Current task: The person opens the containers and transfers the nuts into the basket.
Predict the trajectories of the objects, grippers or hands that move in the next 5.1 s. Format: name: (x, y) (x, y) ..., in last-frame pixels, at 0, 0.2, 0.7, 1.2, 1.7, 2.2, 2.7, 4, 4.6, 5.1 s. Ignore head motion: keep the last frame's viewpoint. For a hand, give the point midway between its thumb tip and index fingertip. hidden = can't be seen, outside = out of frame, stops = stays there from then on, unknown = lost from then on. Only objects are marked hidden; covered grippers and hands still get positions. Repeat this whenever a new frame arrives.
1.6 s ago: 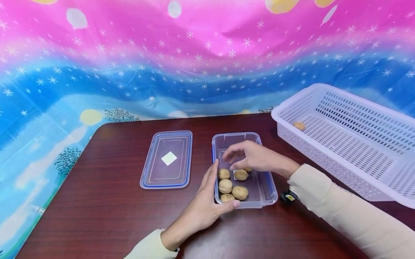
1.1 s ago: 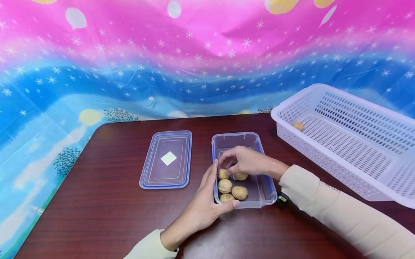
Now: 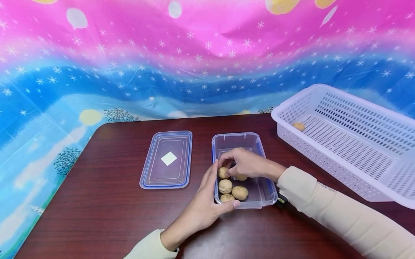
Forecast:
walnut: (224, 173) (225, 170) (228, 160) (238, 144) (259, 121) (288, 100) (305, 103) (304, 119) stops
right hand: (224, 175) (224, 171) (228, 161) (238, 144) (259, 119) (291, 98) (309, 101) (308, 118) stops

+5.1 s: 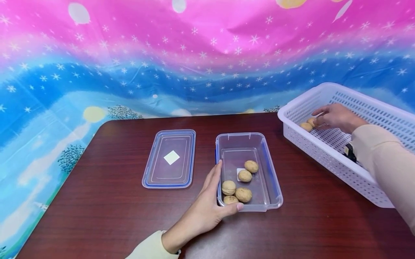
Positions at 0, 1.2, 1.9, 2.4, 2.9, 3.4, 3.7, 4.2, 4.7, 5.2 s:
walnut: (229, 188) (229, 188) (229, 188) (229, 188) (229, 188) (229, 188) (229, 187) (229, 187) (232, 181) (240, 168)
right hand: (318, 118) (288, 94) (255, 129) (241, 159) (233, 174) (228, 187) (229, 189) (229, 189) (233, 182) (242, 170)

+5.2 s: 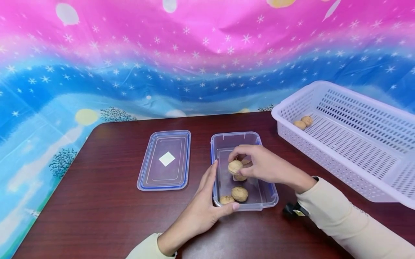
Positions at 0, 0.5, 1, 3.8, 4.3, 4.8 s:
walnut: (235, 168) (242, 149) (260, 122) hidden (320, 122) (320, 122)
right hand: (237, 169) (242, 149) (258, 120) unknown

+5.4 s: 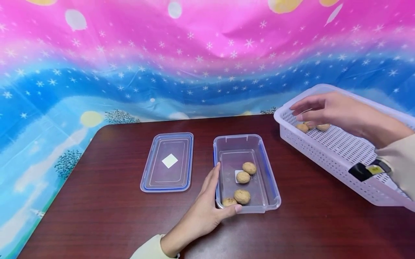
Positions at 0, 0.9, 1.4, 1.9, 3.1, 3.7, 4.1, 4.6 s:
walnut: (230, 203) (230, 203) (230, 203) (230, 203) (229, 202) (229, 201) (231, 191) (237, 172)
right hand: (296, 113) (259, 162) (240, 184) (230, 194) (235, 205) (234, 203) (232, 192) (238, 174)

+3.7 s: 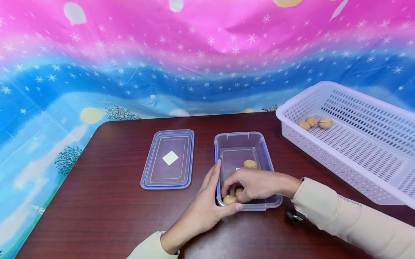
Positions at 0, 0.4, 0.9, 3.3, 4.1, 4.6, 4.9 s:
walnut: (230, 199) (232, 189) (238, 170) (344, 123) hidden hidden (341, 133)
right hand: (235, 201) (233, 191) (239, 172) (347, 120) unknown

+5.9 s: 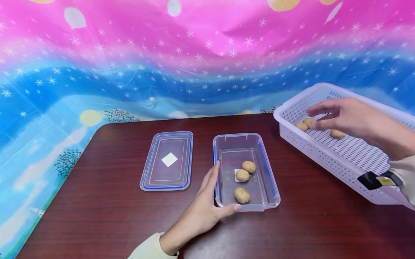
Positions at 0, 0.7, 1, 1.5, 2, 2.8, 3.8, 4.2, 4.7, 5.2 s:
walnut: (242, 196) (242, 196) (242, 196) (242, 196) (242, 196) (241, 196) (233, 199) (232, 199) (233, 198) (235, 194)
right hand: (311, 120) (282, 142) (270, 152) (252, 174) (240, 186) (237, 194) (232, 201) (231, 202) (233, 203) (237, 197)

